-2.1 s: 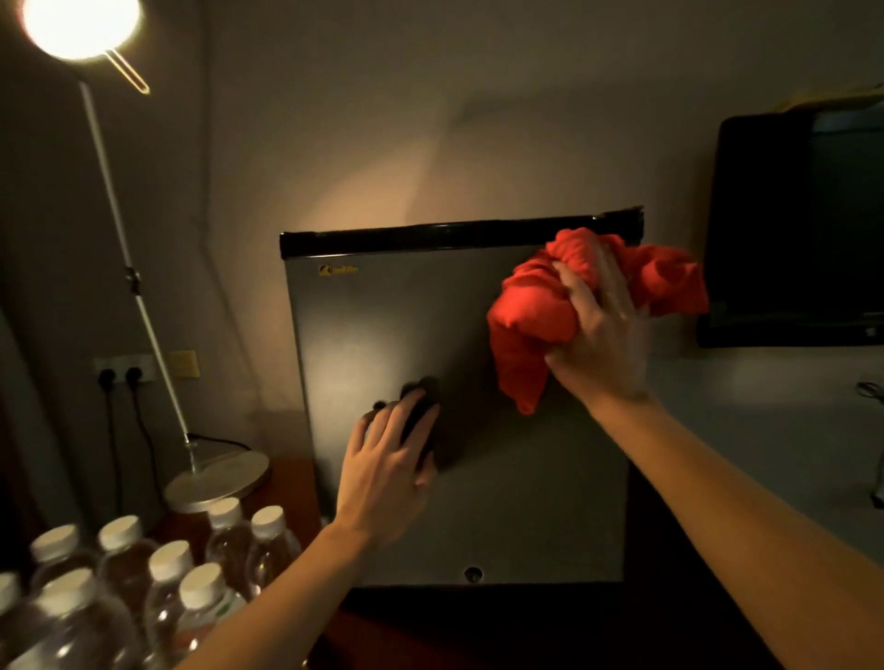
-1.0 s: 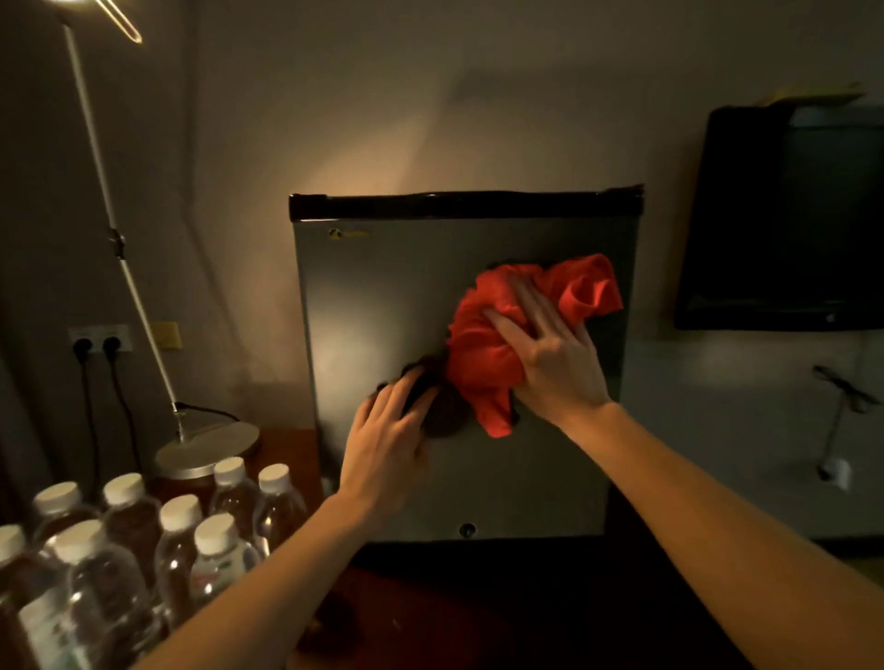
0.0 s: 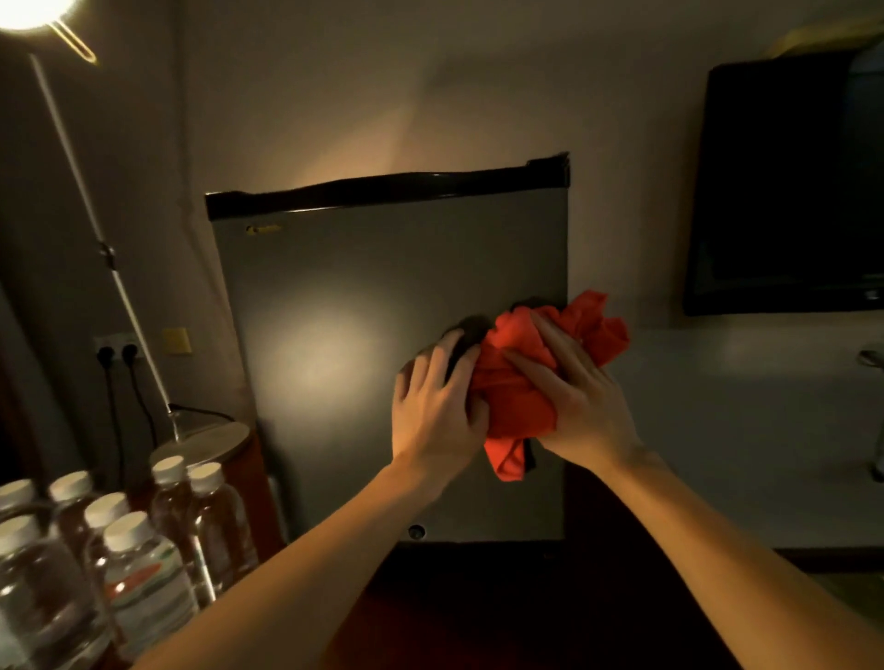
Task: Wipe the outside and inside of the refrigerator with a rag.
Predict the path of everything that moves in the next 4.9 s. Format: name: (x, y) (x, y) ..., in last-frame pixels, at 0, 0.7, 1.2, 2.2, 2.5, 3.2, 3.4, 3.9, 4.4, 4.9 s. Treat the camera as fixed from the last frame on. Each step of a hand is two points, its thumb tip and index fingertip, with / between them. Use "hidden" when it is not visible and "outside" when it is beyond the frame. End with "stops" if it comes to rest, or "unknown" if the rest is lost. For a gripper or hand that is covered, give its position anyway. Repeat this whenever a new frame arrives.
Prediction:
red rag: (539, 370) (577, 377) (588, 331) (557, 252) (541, 280) (549, 284) (554, 308) (546, 242) (555, 303) (546, 298)
left hand: (477, 401)/(473, 348) (566, 370)/(548, 312) (608, 283)/(583, 263) (601, 307)/(584, 268) (600, 304)/(577, 269) (620, 308)/(601, 276) (627, 311)/(605, 280) (619, 278)/(591, 255) (622, 273)/(593, 250) (595, 328)/(567, 289)
right hand: (523, 385)/(513, 347) (559, 399)/(581, 331) (587, 341)/(572, 295) (561, 248)/(549, 241) (541, 281)/(535, 273) (549, 290)/(548, 278) (558, 310)/(546, 308) (549, 231)/(544, 216) (559, 299)/(550, 281) (548, 306)/(537, 281)

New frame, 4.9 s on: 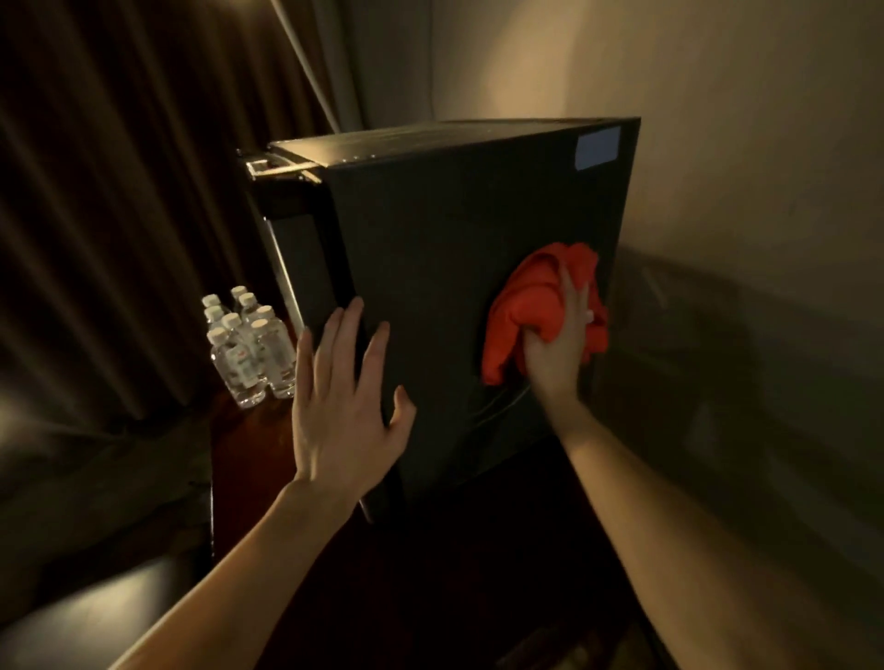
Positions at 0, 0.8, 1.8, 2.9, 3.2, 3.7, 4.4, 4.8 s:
red rag: (541, 307) (493, 393) (571, 251) (328, 136) (357, 143) (352, 158) (368, 151) (321, 151)
left hand: (400, 385)/(373, 325) (416, 423)/(382, 364) (417, 363)/(384, 293) (270, 119)/(305, 113) (282, 112)/(318, 114) (273, 121)/(326, 117) (281, 107)/(318, 108) (275, 89)/(307, 111)
right hand: (523, 321)/(554, 278) (456, 435)/(472, 370) (538, 236)/(583, 192) (295, 82)/(335, 119) (339, 105)/(364, 116) (329, 142)/(373, 116) (361, 131)/(379, 115) (298, 139)/(318, 128)

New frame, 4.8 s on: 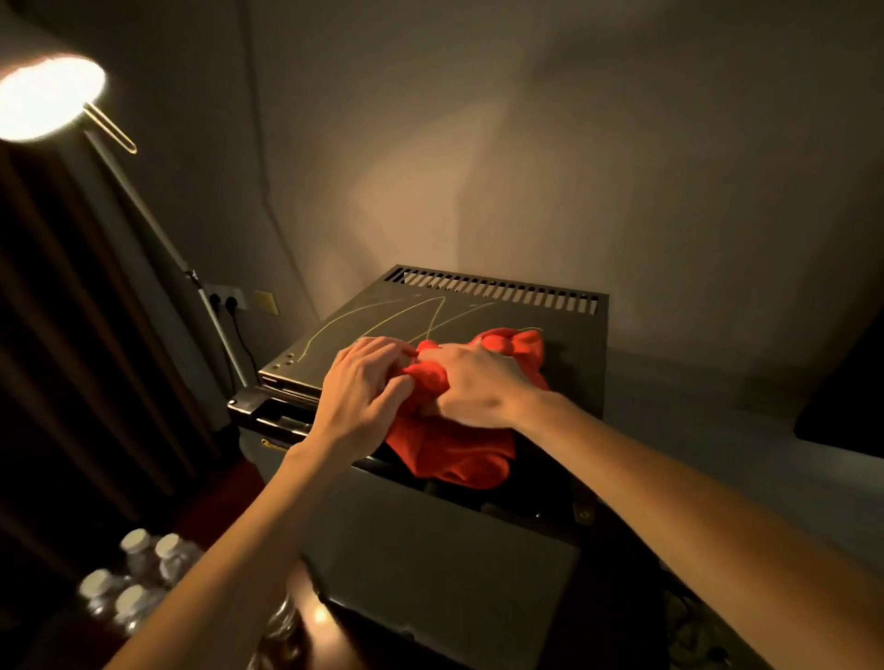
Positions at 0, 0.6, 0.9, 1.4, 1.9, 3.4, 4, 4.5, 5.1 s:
red rag: (463, 412) (405, 368) (445, 324) (435, 317) (353, 339) (533, 341) (547, 408) (433, 412) (428, 390)
left hand: (416, 373)/(414, 368) (356, 330)/(347, 341) (347, 343)/(358, 333) (348, 329)/(359, 318) (316, 297)/(323, 296) (438, 349)/(441, 342) (434, 376)/(433, 367) (355, 418)/(344, 419) (240, 430)/(226, 417)
right hand: (426, 404)/(424, 378) (376, 352)/(382, 331) (425, 315)/(437, 297) (420, 311)/(437, 281) (330, 327)/(336, 298) (525, 338)/(521, 308) (530, 391)/(512, 352) (410, 428)/(400, 377) (405, 383)/(400, 359)

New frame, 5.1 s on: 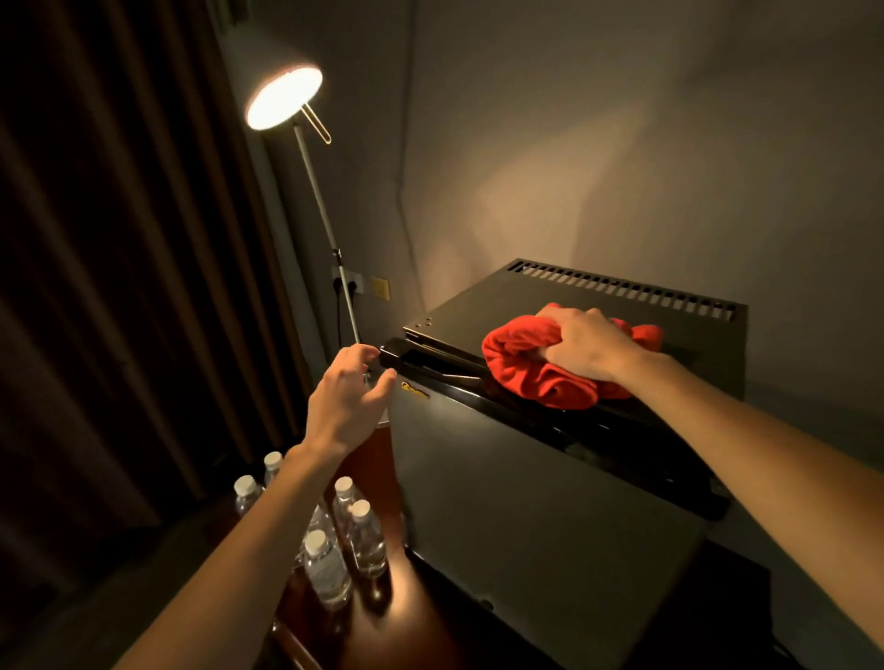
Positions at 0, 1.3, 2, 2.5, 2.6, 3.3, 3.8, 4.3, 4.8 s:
red rag: (555, 362) (331, 301) (342, 343) (339, 393) (338, 399) (401, 415) (432, 386) (446, 362) (427, 391)
left hand: (392, 368)/(380, 356) (306, 300)/(334, 311) (337, 352)/(354, 339) (344, 396)/(345, 384) (344, 401)/(346, 393) (394, 411)/(413, 400) (414, 384)/(450, 382) (436, 360)/(462, 354) (421, 397)/(439, 380)
right hand: (536, 351)/(531, 331) (333, 302)/(346, 277) (338, 331)/(353, 316) (348, 384)/(357, 374) (344, 390)/(354, 381) (388, 425)/(410, 396) (386, 355)/(411, 322) (377, 342)/(414, 296) (394, 382)/(416, 352)

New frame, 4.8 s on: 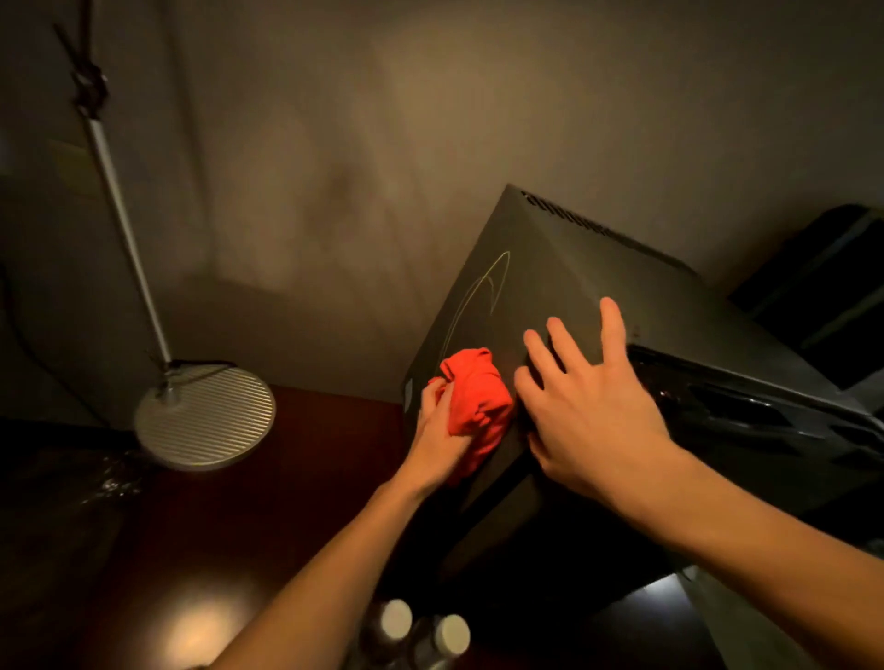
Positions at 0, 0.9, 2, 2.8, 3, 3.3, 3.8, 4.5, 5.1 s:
red rag: (477, 403) (430, 442) (448, 341) (416, 426) (424, 460) (427, 503) (430, 415) (546, 292) (479, 296)
left hand: (490, 418)/(475, 380) (440, 421)/(424, 413) (460, 314)/(453, 308) (424, 400)/(416, 392) (434, 426)/(422, 415) (429, 453)/(405, 468) (443, 383)/(433, 377) (549, 309)/(525, 280) (499, 284)/(494, 274)
right hand: (529, 425)/(525, 359) (452, 451)/(447, 391) (476, 388)/(469, 341) (471, 402)/(466, 353) (460, 407)/(459, 364) (455, 424)/(456, 376) (464, 397)/(457, 357) (489, 405)/(495, 381) (465, 349)/(472, 307)

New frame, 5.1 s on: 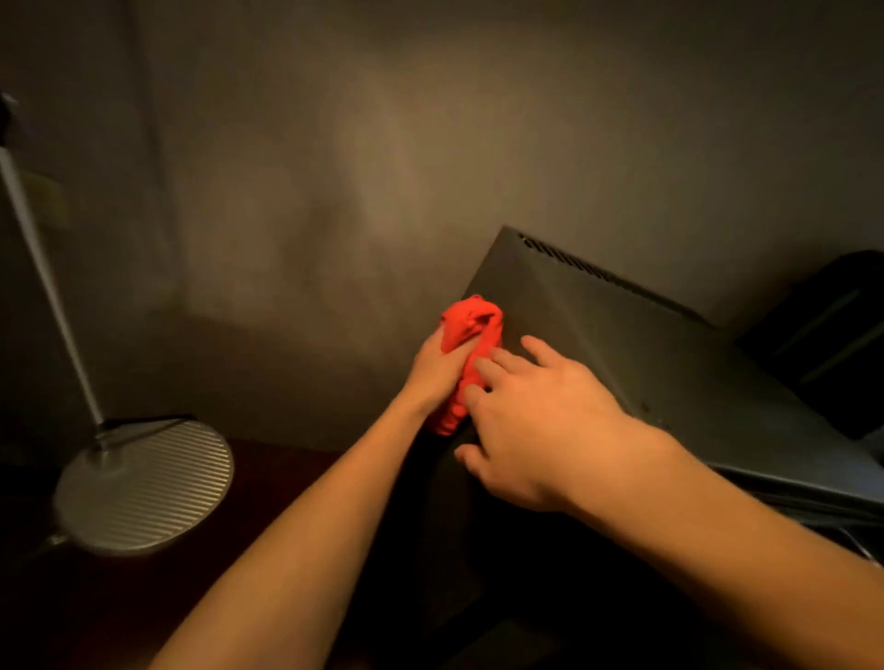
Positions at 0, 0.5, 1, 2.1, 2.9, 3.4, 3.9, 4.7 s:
red rag: (468, 352) (452, 525) (488, 601) outside outside outside outside outside
dark grey mini fridge door: (691, 608) (691, 608) (691, 608) (691, 608) (691, 608) (674, 646) outside outside
left hand: (492, 340)/(486, 327) (475, 461)/(472, 437) (532, 541)/(539, 488) outside outside/(510, 612) outside outside outside
right hand: (447, 437)/(458, 377) (447, 450)/(461, 414) (528, 580)/(520, 506) outside outside outside outside outside

